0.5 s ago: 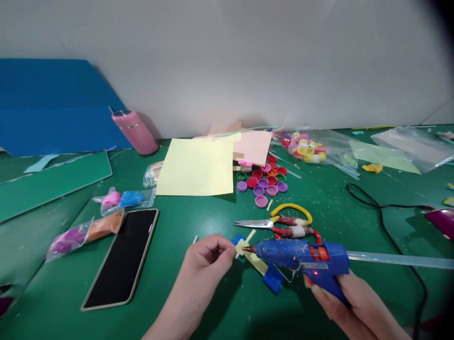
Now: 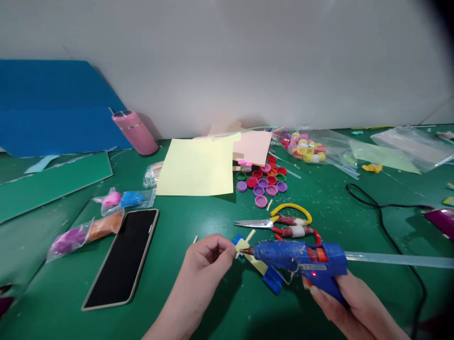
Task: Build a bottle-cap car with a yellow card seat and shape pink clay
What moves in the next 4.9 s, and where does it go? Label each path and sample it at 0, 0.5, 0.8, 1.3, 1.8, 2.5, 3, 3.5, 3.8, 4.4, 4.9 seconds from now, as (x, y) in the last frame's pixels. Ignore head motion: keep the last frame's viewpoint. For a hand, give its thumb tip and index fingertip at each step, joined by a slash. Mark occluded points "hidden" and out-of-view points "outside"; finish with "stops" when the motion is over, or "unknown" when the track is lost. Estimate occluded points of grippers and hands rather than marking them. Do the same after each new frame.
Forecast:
blue hot glue gun: (310, 255) (310, 253) (309, 251) (313, 256) (314, 253) (336, 197) (329, 199) stops
small yellow paper piece: (242, 246) (241, 246) (242, 247) (242, 247) (241, 247) (231, 247) (225, 248) (228, 252) (222, 243) (229, 252) (230, 254)
blue bottle-cap car with yellow card strip: (258, 264) (258, 264) (258, 264) (258, 264) (258, 264) (258, 264) (258, 264) (254, 268) (247, 273) stops
left hand: (236, 248)/(235, 262) (235, 247)/(235, 262) (236, 246)/(235, 261) (235, 247)/(236, 260) (234, 248)/(235, 263) (223, 250)/(223, 267) (217, 251)/(217, 266) (219, 252)/(222, 261) (216, 247)/(217, 252) (218, 262)/(226, 263) (224, 270)/(229, 266)

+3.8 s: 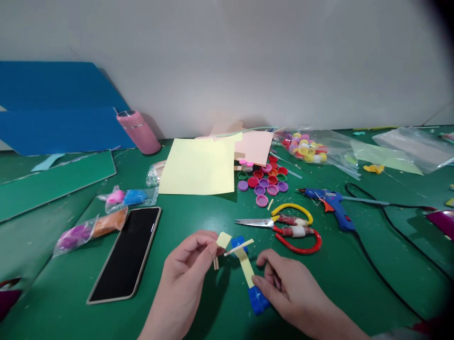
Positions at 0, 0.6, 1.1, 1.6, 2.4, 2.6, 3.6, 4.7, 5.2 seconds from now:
small yellow paper piece: (223, 240) (230, 249) (231, 251) (232, 250) (234, 251) (233, 251) (230, 252) stops
blue bottle-cap car with yellow card strip: (248, 270) (249, 270) (249, 270) (249, 270) (250, 269) (249, 271) (245, 270) (238, 271) (238, 270)
left hand: (217, 244)/(219, 249) (219, 258)/(227, 260) (225, 267)/(230, 262) (225, 269)/(232, 262) (222, 269)/(231, 262) (223, 264)/(231, 259) (213, 255)/(225, 249) (224, 246)/(221, 260) (224, 245)/(219, 258)
right hand: (257, 278)/(258, 272) (256, 259)/(253, 243) (257, 259)/(253, 242) (258, 260)/(253, 243) (259, 261)/(253, 244) (259, 261)/(254, 243) (267, 250)/(262, 241) (243, 251)/(237, 242) (243, 249)/(239, 246)

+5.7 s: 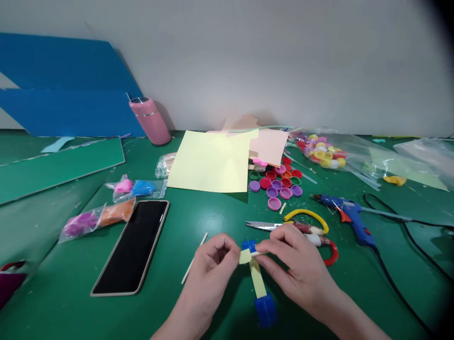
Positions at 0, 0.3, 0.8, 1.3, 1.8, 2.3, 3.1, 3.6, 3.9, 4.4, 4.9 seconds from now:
small yellow paper piece: (245, 256) (245, 256) (244, 255) (244, 257) (240, 257) (243, 262) (253, 263) (255, 263) (255, 263) (256, 262) (258, 259)
blue bottle-cap car with yellow card strip: (258, 280) (258, 280) (257, 280) (257, 282) (256, 282) (259, 283) (267, 281) stops
left hand: (240, 250)/(237, 264) (240, 249)/(236, 264) (238, 247)/(236, 264) (240, 247)/(235, 264) (232, 241)/(233, 255) (243, 255)/(247, 270) (251, 260)/(249, 273) (257, 257)/(253, 272) (258, 261)/(255, 271) (261, 256)/(256, 268) (260, 260)/(257, 274)
right hand: (261, 254)/(256, 253) (263, 255)/(257, 254) (263, 257)/(255, 250) (257, 257)/(246, 257) (256, 257)/(244, 258) (257, 258)/(245, 259) (263, 259)/(253, 262) (266, 259)/(256, 255) (267, 258)/(257, 257) stops

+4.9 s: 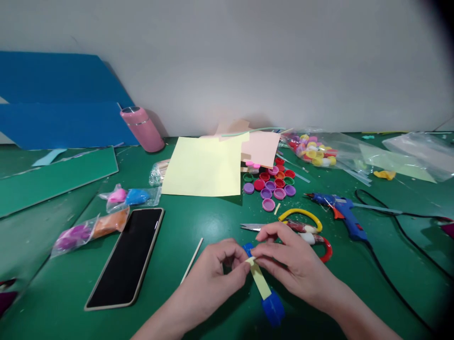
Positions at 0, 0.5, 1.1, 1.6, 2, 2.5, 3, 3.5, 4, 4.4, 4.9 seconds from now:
left hand: (252, 263)/(249, 277) (245, 261)/(248, 268) (241, 262)/(250, 255) (247, 261)/(253, 259) (246, 263)/(249, 262) (246, 262)/(250, 259) (244, 262)/(249, 262) (246, 252)/(242, 276) (246, 253)/(245, 273) (243, 251)/(246, 262) (245, 262)/(253, 257)
right hand: (261, 260)/(251, 261) (261, 260)/(251, 261) (261, 260)/(251, 259) (262, 260)/(251, 259) (261, 259)/(250, 259) (262, 261)/(251, 260) (261, 260)/(250, 259) (262, 259)/(250, 258) (263, 263)/(254, 245) (267, 257)/(258, 258) (267, 256)/(258, 258)

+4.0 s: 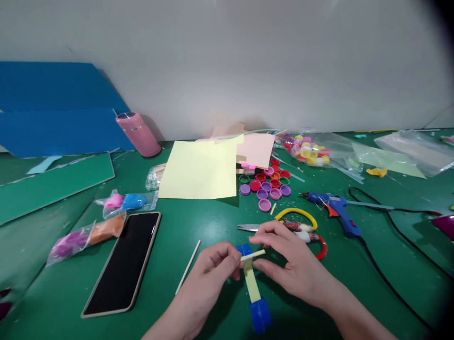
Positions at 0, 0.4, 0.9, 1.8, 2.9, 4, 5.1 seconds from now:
blue bottle-cap car with yellow card strip: (252, 283) (254, 284) (253, 284) (253, 287) (253, 284) (256, 289) (257, 292)
left hand: (241, 253)/(241, 273) (238, 251)/(242, 263) (241, 263)/(249, 257) (244, 267)/(244, 255) (244, 249)/(236, 272) (236, 272)/(245, 254) (227, 270)/(233, 252)
right hand: (258, 263)/(249, 245) (261, 256)/(253, 257) (261, 256)/(253, 258) (261, 256)/(253, 257) (261, 257)/(253, 258) (263, 259)/(253, 258) (272, 263)/(265, 227)

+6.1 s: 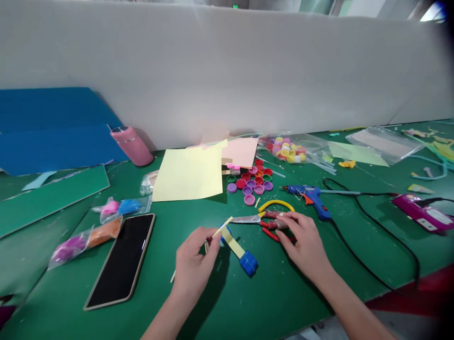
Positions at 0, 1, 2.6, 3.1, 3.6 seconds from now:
blue bottle-cap car with yellow card strip: (236, 247) (232, 225) stops
red and yellow handled scissors: (268, 220) (300, 228) (293, 223) stops
left hand: (220, 236)/(222, 238) (220, 214)/(222, 215) (211, 238)/(213, 226) (194, 232)/(191, 222) (207, 254)/(203, 257)
right hand: (281, 231)/(277, 218) (314, 243)/(314, 229) (266, 196)/(267, 201) unknown

